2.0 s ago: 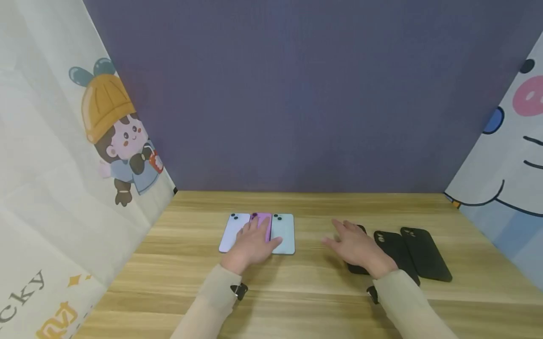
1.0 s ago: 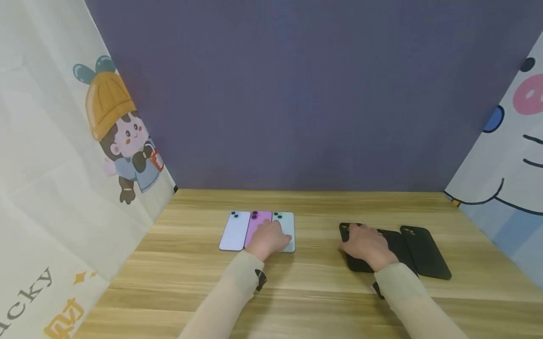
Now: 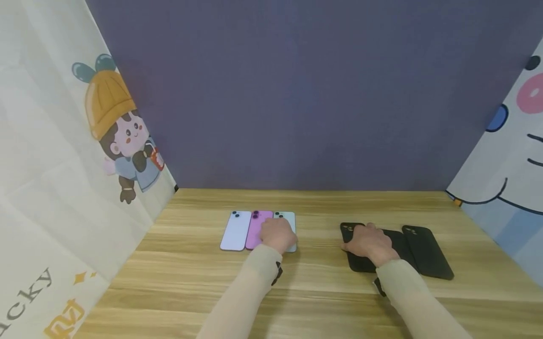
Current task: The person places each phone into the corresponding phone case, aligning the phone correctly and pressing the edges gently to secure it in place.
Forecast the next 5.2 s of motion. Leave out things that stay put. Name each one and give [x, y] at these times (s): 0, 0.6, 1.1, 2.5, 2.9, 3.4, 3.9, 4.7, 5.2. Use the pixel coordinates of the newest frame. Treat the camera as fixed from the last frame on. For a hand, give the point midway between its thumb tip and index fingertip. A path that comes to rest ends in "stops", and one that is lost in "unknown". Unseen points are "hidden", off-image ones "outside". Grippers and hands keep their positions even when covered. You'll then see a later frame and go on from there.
light blue phone: [286, 231] [291, 233] [293, 232] [290, 233] [289, 231] [294, 231] [298, 228] [304, 225] [306, 225]
black phone case: [358, 248] [358, 248] [358, 247] [347, 244] [342, 242] [337, 237] [334, 234] [332, 229] [328, 228]
left hand: [290, 239] [297, 242] [298, 241] [281, 236] [284, 235] [288, 234] [294, 233] [300, 231] [304, 230]
right hand: [354, 243] [354, 241] [354, 241] [347, 239] [343, 237] [337, 231] [334, 227] [332, 221] [329, 221]

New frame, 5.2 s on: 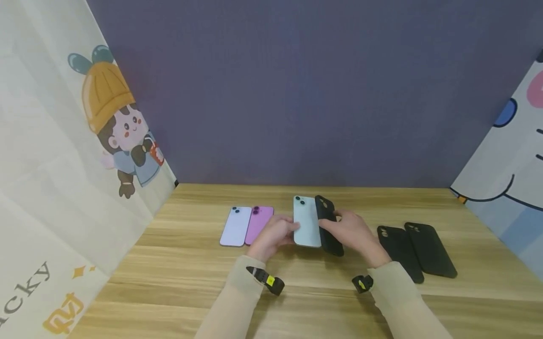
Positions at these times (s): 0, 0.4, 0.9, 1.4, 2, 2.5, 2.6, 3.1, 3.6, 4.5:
light blue phone: [307, 221] [306, 221] [306, 222] [306, 222] [307, 223] [305, 224] [305, 224] [305, 225] [305, 226] [304, 232]

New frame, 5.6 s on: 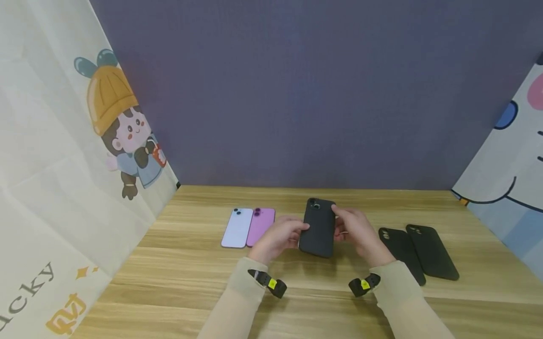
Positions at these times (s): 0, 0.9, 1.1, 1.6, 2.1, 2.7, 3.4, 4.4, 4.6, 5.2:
black phone case: [318, 227] [317, 229] [318, 229] [317, 229] [320, 234] [322, 241] [322, 241] [323, 241] [322, 240] [323, 229]

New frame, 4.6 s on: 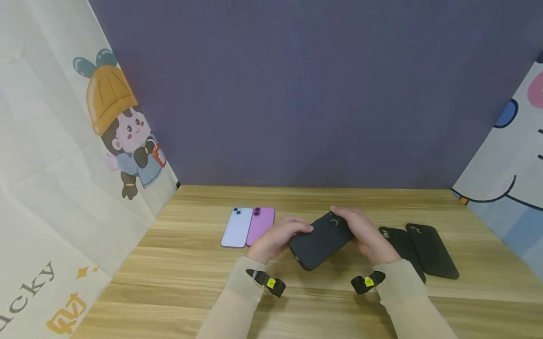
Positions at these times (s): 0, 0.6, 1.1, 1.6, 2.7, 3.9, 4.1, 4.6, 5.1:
black phone case: [322, 239] [322, 228] [324, 218] [320, 215] [312, 221] [315, 217] [315, 217] [320, 216] [321, 216]
left hand: [316, 234] [311, 222] [305, 211] [297, 204] [288, 209] [290, 208] [290, 207] [298, 211] [297, 223]
right hand: [332, 212] [340, 205] [347, 201] [343, 203] [336, 209] [337, 206] [337, 206] [343, 203] [345, 203]

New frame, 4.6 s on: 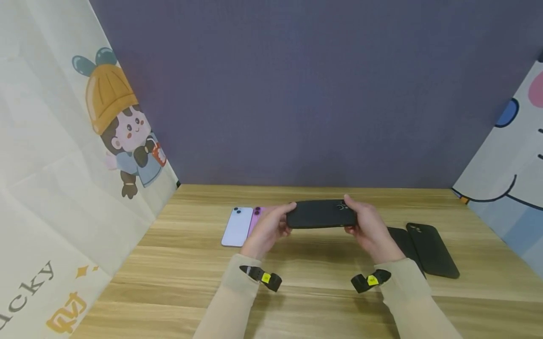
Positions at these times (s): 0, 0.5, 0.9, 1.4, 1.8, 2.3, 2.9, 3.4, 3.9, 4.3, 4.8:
left hand: [300, 209] [300, 221] [298, 219] [292, 225] [291, 222] [293, 222] [292, 222] [296, 209] stops

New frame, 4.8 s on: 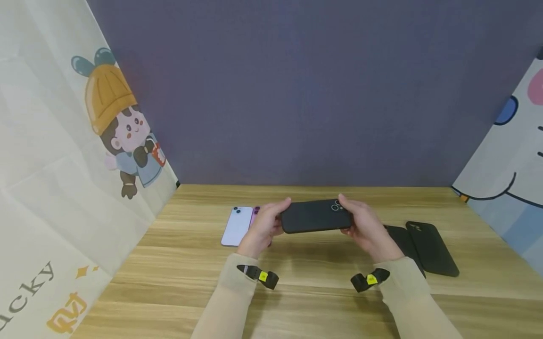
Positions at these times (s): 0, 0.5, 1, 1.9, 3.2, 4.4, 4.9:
black phone case: [316, 216] [309, 206] [314, 205] [314, 228] [308, 218] [306, 205] [301, 211]
left hand: [296, 207] [287, 203] [290, 206] [299, 219] [290, 199] [297, 203] [304, 212]
right hand: [339, 202] [337, 204] [345, 202] [342, 210] [325, 222] [322, 220] [316, 230]

